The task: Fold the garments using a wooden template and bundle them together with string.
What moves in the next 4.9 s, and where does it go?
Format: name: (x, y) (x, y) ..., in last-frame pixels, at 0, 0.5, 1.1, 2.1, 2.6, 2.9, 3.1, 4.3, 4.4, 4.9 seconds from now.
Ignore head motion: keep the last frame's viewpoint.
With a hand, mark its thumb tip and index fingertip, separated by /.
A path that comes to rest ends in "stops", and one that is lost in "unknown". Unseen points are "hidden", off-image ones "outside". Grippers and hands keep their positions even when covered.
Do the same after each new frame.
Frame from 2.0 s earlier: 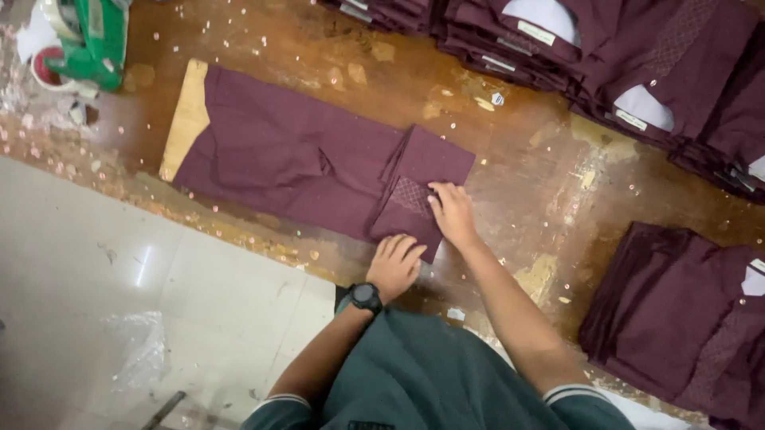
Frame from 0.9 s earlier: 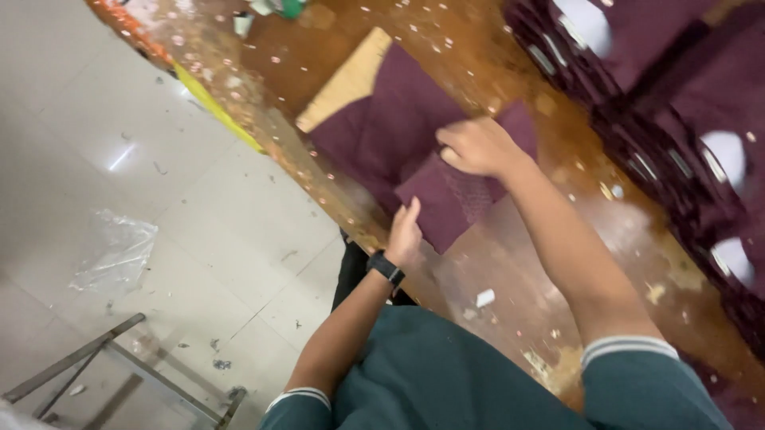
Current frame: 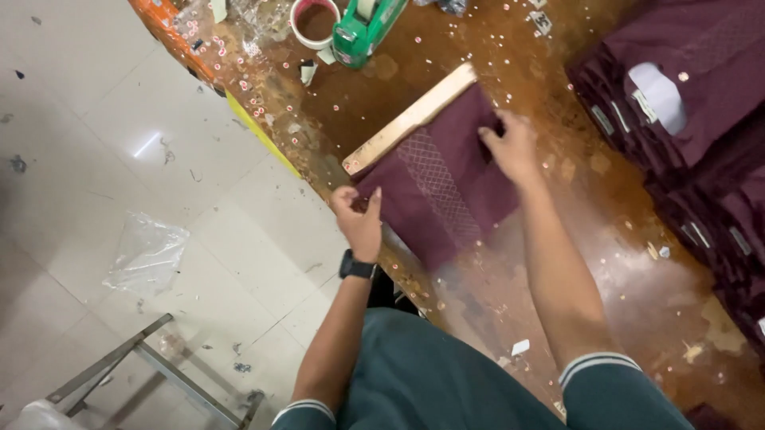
maroon shirt with patterned placket: (440, 179) (452, 239) (452, 236) (476, 244) (460, 229) (452, 226) (460, 224) (469, 242) (473, 244) (466, 238)
wooden template board: (410, 119) (489, 301) (484, 302) (476, 311) (476, 311) (476, 311) (476, 311) (489, 382) (523, 393) (612, 345)
left hand: (373, 190)/(350, 193) (407, 306)/(418, 300) (409, 285)/(401, 271) (450, 211)/(458, 187) (465, 226)/(480, 204) (465, 222)/(481, 200) (466, 220)/(480, 199) (464, 238)/(480, 216) (456, 247)/(469, 228) (420, 309)/(422, 297)
right hand: (480, 132)/(493, 113) (531, 269)/(519, 259) (506, 237)/(520, 224) (507, 327)/(505, 326) (506, 147)/(510, 156) (509, 142)/(507, 141) (561, 133)/(554, 125) outside outside (498, 296)/(504, 288)

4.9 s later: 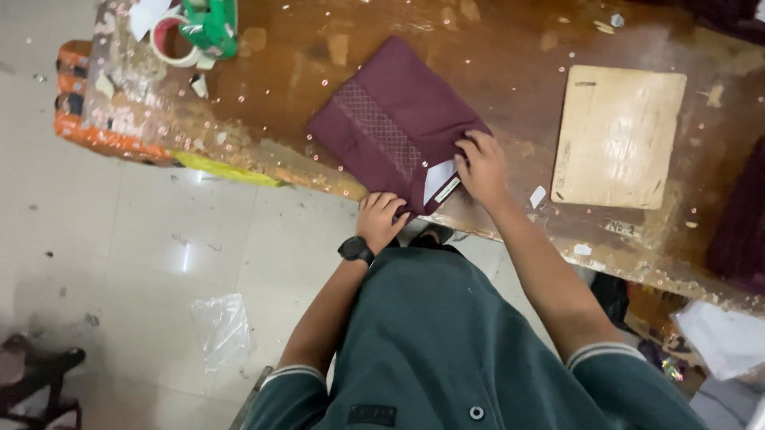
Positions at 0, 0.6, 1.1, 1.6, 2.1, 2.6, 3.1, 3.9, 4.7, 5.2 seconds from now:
left hand: (408, 214)/(404, 203) (407, 225)/(403, 226) (385, 257)/(379, 252) (414, 220)/(409, 222) (399, 207)/(404, 212) (376, 227)/(382, 234) (411, 212)/(403, 229) (334, 276)/(332, 276) (370, 186)/(348, 174) (364, 164)/(355, 167)
right hand: (459, 154)/(458, 144) (450, 168)/(451, 145) (453, 173)/(451, 148) (459, 173)/(456, 144) (419, 201)/(414, 178) (423, 203)/(412, 175) (424, 203)/(413, 175) (428, 193)/(429, 181) (474, 104)/(484, 90) (446, 125)/(455, 118)

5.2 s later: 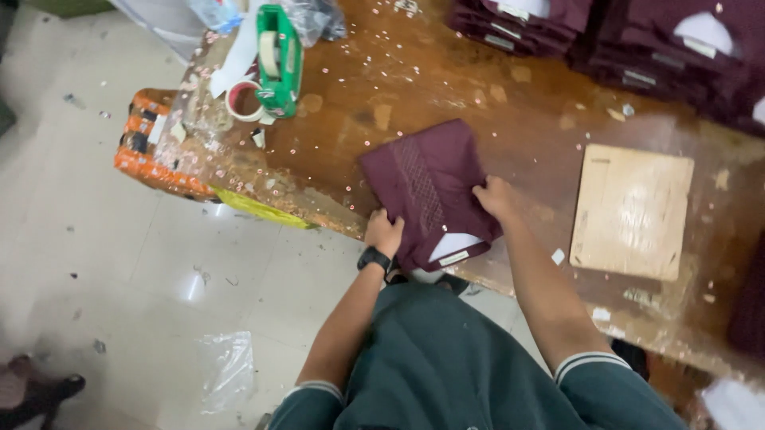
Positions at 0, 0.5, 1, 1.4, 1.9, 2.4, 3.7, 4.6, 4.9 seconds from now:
maroon shirt with patterned placket: (430, 193) (491, 180) (492, 181) (494, 188) (578, 233) outside outside stops
left hand: (400, 218)/(390, 219) (439, 184)/(428, 174) (444, 183)/(432, 174) (450, 183)/(436, 182) (552, 227)/(542, 206) outside (546, 253)/(555, 234) outside outside
right hand: (474, 188)/(482, 182) (531, 212)/(554, 199) (529, 206)/(561, 196) (515, 211)/(517, 204) (605, 244)/(595, 234) outside (579, 259)/(582, 235) (418, 387)/(406, 375) outside

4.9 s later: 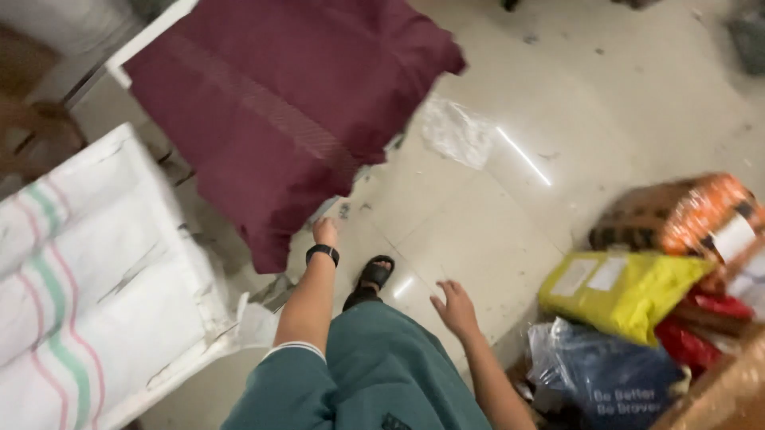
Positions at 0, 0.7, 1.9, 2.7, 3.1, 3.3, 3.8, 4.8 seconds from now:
maroon shirt with patterned placket: (281, 102) (281, 102) outside outside outside outside outside outside
left hand: (333, 220)/(333, 217) (295, 222)/(294, 221) (586, 276)/(588, 268) outside outside outside outside outside
right hand: (432, 298)/(437, 283) (401, 102)/(403, 111) outside outside unknown

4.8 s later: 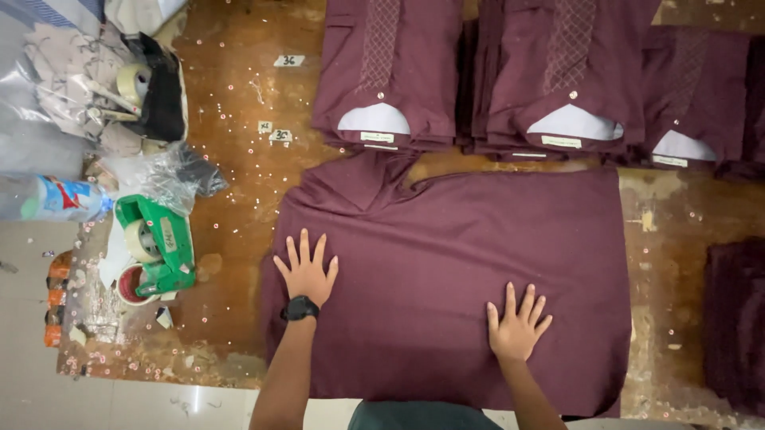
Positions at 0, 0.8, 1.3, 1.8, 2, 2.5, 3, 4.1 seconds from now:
wooden template board: (574, 286) (574, 286) (574, 286) (649, 305) (721, 305) (563, 304) (306, 334) (304, 305)
maroon shirt with patterned placket: (448, 287) (451, 303) (443, 310) (443, 310) (443, 310) (443, 310) (443, 310) (456, 277)
left hand: (334, 259)/(322, 236) (475, 344)/(470, 317) (534, 355)/(531, 331) (530, 361)/(529, 329) (532, 364)/(529, 332) (353, 372)/(344, 357) (243, 378)/(239, 353) (304, 391)/(297, 371)
right hand: (489, 304)/(510, 283) (592, 346)/(615, 330) (650, 326)/(657, 322) (646, 318)/(654, 311) outside (683, 316)/(687, 312) (358, 271)/(358, 259) (616, 421)/(629, 429)

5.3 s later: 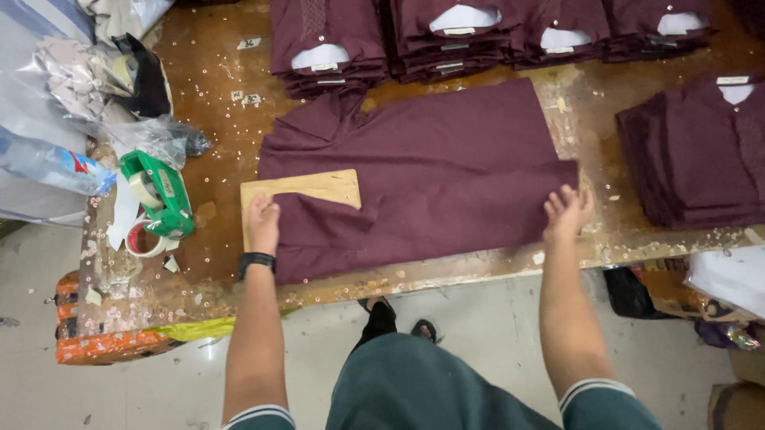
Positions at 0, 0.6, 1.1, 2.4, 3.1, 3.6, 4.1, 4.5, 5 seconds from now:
maroon shirt with patterned placket: (418, 185) (409, 174) (414, 178) (407, 178) (408, 167) (408, 184) (415, 201) stops
left hand: (277, 202)/(264, 191) (339, 229)/(337, 210) (343, 230)/(340, 216) (382, 226)/(376, 205) (298, 124)/(283, 114) (281, 164)/(275, 163) (311, 236)/(294, 231) (298, 234)/(289, 219) (406, 220)/(398, 205)
right hand: (568, 188)/(584, 187) (512, 209)/(530, 201) (518, 196)/(531, 185) (547, 183)/(556, 175) (510, 103)/(518, 96) (523, 127)/(526, 118) (487, 191)/(490, 178) (375, 207)/(371, 198) (489, 159)/(487, 147)

